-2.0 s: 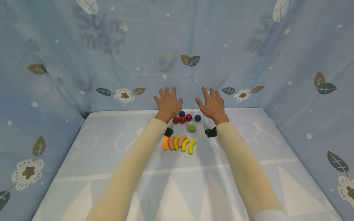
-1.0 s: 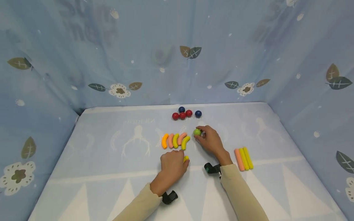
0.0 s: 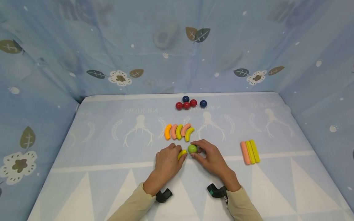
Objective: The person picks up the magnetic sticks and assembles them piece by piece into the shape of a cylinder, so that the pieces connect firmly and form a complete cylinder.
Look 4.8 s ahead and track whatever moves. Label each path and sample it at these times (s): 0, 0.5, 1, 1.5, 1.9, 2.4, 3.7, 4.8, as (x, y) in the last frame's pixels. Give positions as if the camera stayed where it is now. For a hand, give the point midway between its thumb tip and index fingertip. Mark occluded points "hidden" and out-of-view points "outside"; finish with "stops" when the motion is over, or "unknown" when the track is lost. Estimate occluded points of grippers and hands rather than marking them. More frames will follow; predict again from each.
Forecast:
yellow curved magnetic stick: (181, 155) (181, 156) (182, 158) (182, 160) (182, 163) (181, 165) (181, 164) (178, 174)
green magnetic ball: (192, 149) (192, 150) (191, 150) (190, 151) (188, 152) (186, 153) (184, 152) (176, 155)
yellow curved magnetic stick: (189, 134) (189, 134) (189, 134) (189, 134) (189, 134) (188, 134) (195, 145) (182, 150)
right hand: (190, 150) (188, 151) (188, 151) (187, 153) (187, 150) (191, 138) (192, 148) (181, 152)

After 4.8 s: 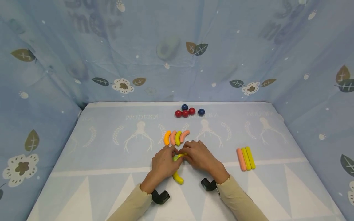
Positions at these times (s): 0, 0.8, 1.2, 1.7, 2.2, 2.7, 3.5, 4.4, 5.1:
yellow curved magnetic stick: (178, 178) (182, 181) (182, 180) (181, 181) (180, 181) (180, 180) (184, 183) (184, 183) (187, 182)
green magnetic ball: (175, 159) hidden hidden hidden hidden hidden (173, 174) stops
blue magnetic ball: (201, 112) (201, 112) (201, 118) (201, 127) (196, 139) (193, 151) (186, 153) (184, 153) (182, 154)
pink curved magnetic stick: (184, 135) (184, 135) (184, 135) (184, 135) (184, 135) (184, 135) (184, 135) (187, 141) (193, 149)
right hand: (180, 156) (201, 113) (199, 117) (197, 126) (192, 139) (189, 153) (182, 155) (185, 141) (192, 150)

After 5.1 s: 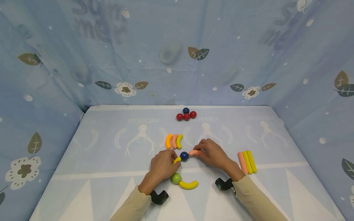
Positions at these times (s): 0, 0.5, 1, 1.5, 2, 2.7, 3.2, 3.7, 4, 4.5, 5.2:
yellow curved magnetic stick: (189, 185) (193, 185) (195, 186) (196, 186) (195, 187) (195, 185) (196, 184) (196, 184) (197, 185) (197, 184) (198, 178)
green magnetic ball: (176, 179) (180, 181) (182, 187) (182, 190) (182, 191) (183, 189) (183, 188) (184, 189) (184, 190) (188, 196) (195, 192)
yellow curved magnetic stick: (176, 161) (175, 168) (174, 176) (172, 180) (174, 184) (173, 183) (174, 183) (174, 183) (174, 184) (175, 191) (180, 192)
blue magnetic ball: (184, 157) (183, 157) (180, 162) (177, 166) (176, 162) hidden hidden hidden hidden (172, 176) (173, 180)
pink curved magnetic stick: (195, 152) (192, 152) (186, 154) (186, 158) (185, 158) (183, 156) (182, 155) (181, 156) (180, 156) (178, 162) (179, 164)
red magnetic ball: (186, 117) (186, 117) (186, 117) (186, 117) (186, 119) (192, 137) (194, 152) (192, 156) (191, 156) (188, 159) (188, 162)
right hand: (193, 153) (189, 153) (183, 155) (181, 138) (184, 119) (189, 138) (192, 152) (192, 156) (197, 165) (195, 177) (196, 171)

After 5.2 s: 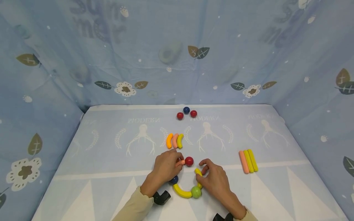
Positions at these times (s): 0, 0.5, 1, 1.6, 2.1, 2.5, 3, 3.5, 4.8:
yellow curved magnetic stick: (199, 178) (200, 172) (202, 169) (207, 171) (211, 172) stops
green magnetic ball: (196, 192) (200, 188) (205, 185) (211, 184) (215, 187) stops
yellow curved magnetic stick: (181, 192) (186, 192) (193, 192) (200, 193) (203, 195) stops
blue magnetic ball: (174, 180) (176, 181) (181, 185) (187, 187) (190, 188) stops
pink curved magnetic stick: (180, 163) (181, 164) (183, 165) (185, 170) (191, 173) stops
red magnetic ball: (189, 161) (190, 162) (191, 162) (195, 164) (200, 165) stops
pink straight magnetic stick: (244, 162) (244, 162) (244, 162) (244, 162) (242, 161) (229, 162) (209, 156) (201, 159) (207, 159)
red magnetic ball: (180, 115) (180, 115) (180, 115) (180, 115) (180, 115) (180, 115) (180, 115) (180, 115) (188, 122)
left hand: (181, 163) (182, 164) (183, 166) (187, 168) (190, 169) (191, 169) (191, 169) (191, 170) (188, 124)
right hand: (197, 171) (197, 168) (198, 166) (236, 162) (241, 167) (232, 170) (204, 161) (198, 164) (197, 166)

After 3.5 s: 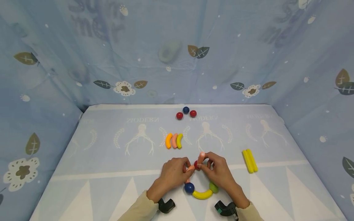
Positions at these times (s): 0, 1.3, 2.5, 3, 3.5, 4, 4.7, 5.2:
pink curved magnetic stick: (189, 171) (189, 171) (189, 171) (189, 171) (189, 171) (189, 171) (189, 178) (188, 179)
red magnetic ball: (179, 116) (187, 122) (202, 151) (202, 150) (201, 149) (202, 148) (204, 152) (203, 153)
yellow straight magnetic stick: (248, 161) (248, 161) (248, 161) (244, 162) (241, 163) (223, 172) (219, 181) (218, 181)
left hand: (190, 170) (188, 124) (204, 153) (200, 167) stops
right hand: (197, 164) (196, 166) (197, 164) (229, 155) (241, 167) (218, 176) (216, 180) (202, 129)

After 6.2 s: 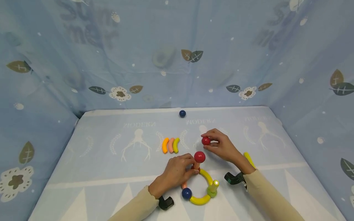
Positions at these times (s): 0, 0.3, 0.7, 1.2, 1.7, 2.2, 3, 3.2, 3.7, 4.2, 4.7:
red magnetic ball: (206, 141) (216, 154) (219, 169) (219, 178) stops
yellow curved magnetic stick: (176, 145) (176, 145) (176, 145) (176, 145) (176, 145) (175, 146) (191, 144) (198, 145) (211, 145) (216, 154) (215, 158)
right hand: (201, 142) (212, 155) (218, 170) (215, 178) (204, 145) (178, 147) (188, 148) (196, 145) (205, 146) (209, 152) (209, 154)

